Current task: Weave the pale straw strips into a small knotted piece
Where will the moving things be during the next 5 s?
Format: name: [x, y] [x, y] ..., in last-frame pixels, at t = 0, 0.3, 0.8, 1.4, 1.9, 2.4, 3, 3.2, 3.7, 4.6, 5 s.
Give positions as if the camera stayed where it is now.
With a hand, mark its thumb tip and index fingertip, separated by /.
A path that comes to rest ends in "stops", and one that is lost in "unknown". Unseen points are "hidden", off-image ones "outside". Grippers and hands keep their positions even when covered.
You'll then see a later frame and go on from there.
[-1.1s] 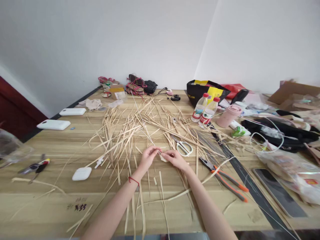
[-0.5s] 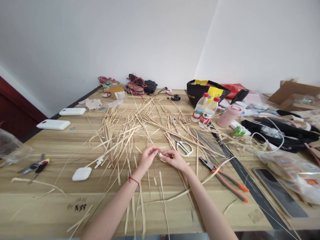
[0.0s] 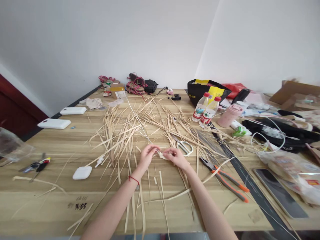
right hand: [165, 155]/[163, 155] [163, 155]/[162, 154] [164, 155]/[164, 154] [166, 152]/[165, 150] [171, 148]/[171, 141] [163, 153]/[164, 152] [166, 150]/[165, 152] [165, 151]/[164, 152] [162, 154]/[160, 152] [163, 153]/[163, 151] [164, 152]/[163, 152]

